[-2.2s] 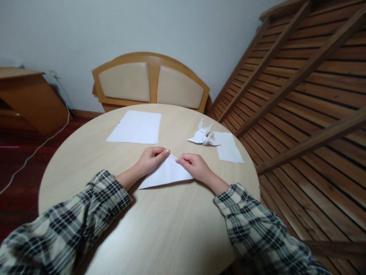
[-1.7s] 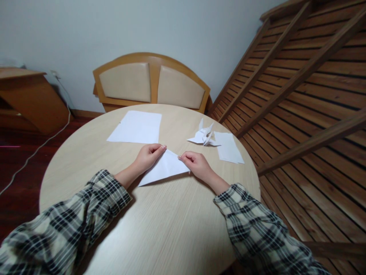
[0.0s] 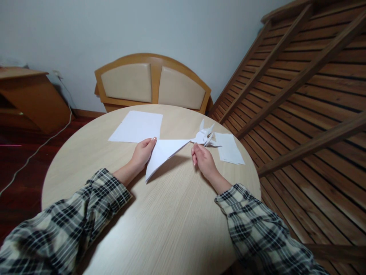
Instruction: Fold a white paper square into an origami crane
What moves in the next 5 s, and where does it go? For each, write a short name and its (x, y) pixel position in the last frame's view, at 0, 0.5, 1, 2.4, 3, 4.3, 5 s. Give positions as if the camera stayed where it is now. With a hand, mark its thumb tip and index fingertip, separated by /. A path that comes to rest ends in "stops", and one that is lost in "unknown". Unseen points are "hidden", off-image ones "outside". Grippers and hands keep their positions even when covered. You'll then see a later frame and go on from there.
folded white origami paper: (164, 154) (170, 159) (169, 158) (169, 158) (172, 151) (180, 136) (177, 137)
left hand: (157, 139)/(154, 148) (167, 147)/(165, 153) (166, 148)/(165, 153) (164, 146)/(163, 151) (165, 142)/(164, 145) unknown
right hand: (194, 143)/(192, 155) (174, 162)/(174, 168) (174, 161)/(173, 164) (171, 164)/(169, 158) (173, 151)/(172, 146) (180, 139)/(179, 136) (175, 141)/(175, 133)

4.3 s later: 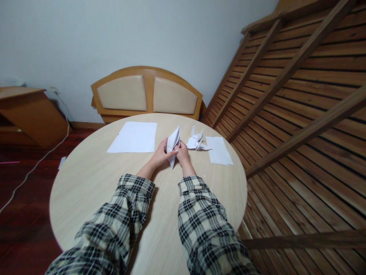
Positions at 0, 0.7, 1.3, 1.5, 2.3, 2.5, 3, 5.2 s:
folded white origami paper: (173, 143) (170, 145) (168, 146) (168, 146) (169, 147) (170, 145) (170, 154) (177, 146)

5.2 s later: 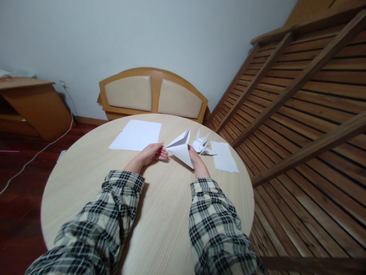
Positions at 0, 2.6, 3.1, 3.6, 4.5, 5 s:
folded white origami paper: (181, 148) (177, 149) (170, 143) (167, 145) stops
left hand: (166, 144)/(167, 150) (165, 141)/(166, 144) (159, 136)/(159, 141) (156, 137)/(156, 143) (157, 136)/(154, 145) (160, 138)/(159, 144)

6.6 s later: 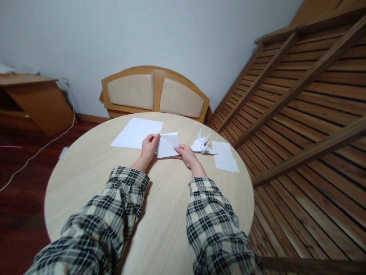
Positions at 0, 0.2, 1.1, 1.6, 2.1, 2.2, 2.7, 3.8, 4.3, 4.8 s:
folded white origami paper: (168, 145) (167, 146) (170, 158) (170, 158) (169, 156) (169, 157) (172, 151) (174, 147) (174, 147) (170, 155)
left hand: (159, 135)/(158, 140) (162, 136)/(160, 140) (171, 146)/(170, 147) (170, 145)/(168, 148) (169, 144)/(167, 147) (169, 143)/(167, 147) (167, 142)/(166, 145) stops
right hand: (172, 148)/(172, 148) (170, 149)/(170, 149) (173, 146)/(174, 149) (173, 145)/(174, 149) (174, 144)/(175, 148) (175, 144)/(175, 148) (179, 141)/(180, 145) (183, 141)/(182, 142) (183, 141)/(183, 142) (176, 145)/(177, 146)

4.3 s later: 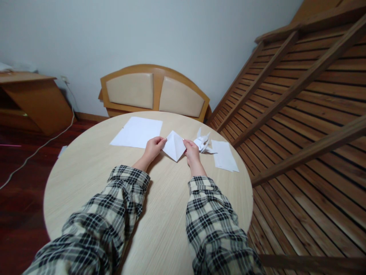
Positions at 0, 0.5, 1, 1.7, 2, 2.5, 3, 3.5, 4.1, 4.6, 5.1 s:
folded white origami paper: (174, 146) (170, 154) (170, 155) (170, 155) (174, 146) (171, 145) (174, 142) (174, 142) (173, 139) stops
left hand: (166, 140)/(166, 144) (166, 139)/(165, 144) (168, 142)/(166, 144) (165, 138)/(162, 146) (166, 137)/(165, 146) (164, 139)/(164, 141) (162, 136)/(161, 144) (161, 137)/(161, 143) (173, 149)/(169, 153) (173, 149)/(170, 152) (172, 145)/(170, 148)
right hand: (183, 140)/(182, 141) (176, 144)/(177, 145) (175, 145)/(176, 146) (175, 145)/(176, 146) (182, 140)/(182, 142) (179, 141)/(179, 143) (184, 139)/(183, 141) (185, 139)/(184, 141) (184, 139)/(184, 140) (183, 138)/(184, 141) (180, 139)/(181, 142)

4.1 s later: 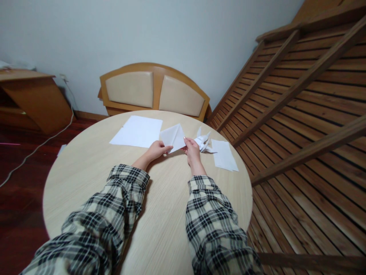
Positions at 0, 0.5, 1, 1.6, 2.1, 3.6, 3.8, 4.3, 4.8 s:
folded white origami paper: (173, 138) (175, 136) (172, 137) (167, 136) (166, 136) (166, 141) (166, 147) (171, 156) (176, 163)
left hand: (173, 148)/(168, 152) (173, 148)/(170, 151) (171, 144)/(170, 147) (166, 139)/(165, 140) (166, 140)/(166, 141) (164, 142)/(163, 138) (164, 151)/(156, 134) (162, 167)/(168, 156) (163, 178)/(172, 172)
right hand: (184, 138)/(183, 139) (183, 138)/(184, 140) (180, 138)/(181, 141) (179, 140)/(179, 138) (181, 141)/(179, 137) (174, 150)/(173, 145) (177, 155)/(174, 151) (181, 162)/(177, 160) (185, 172)/(181, 171)

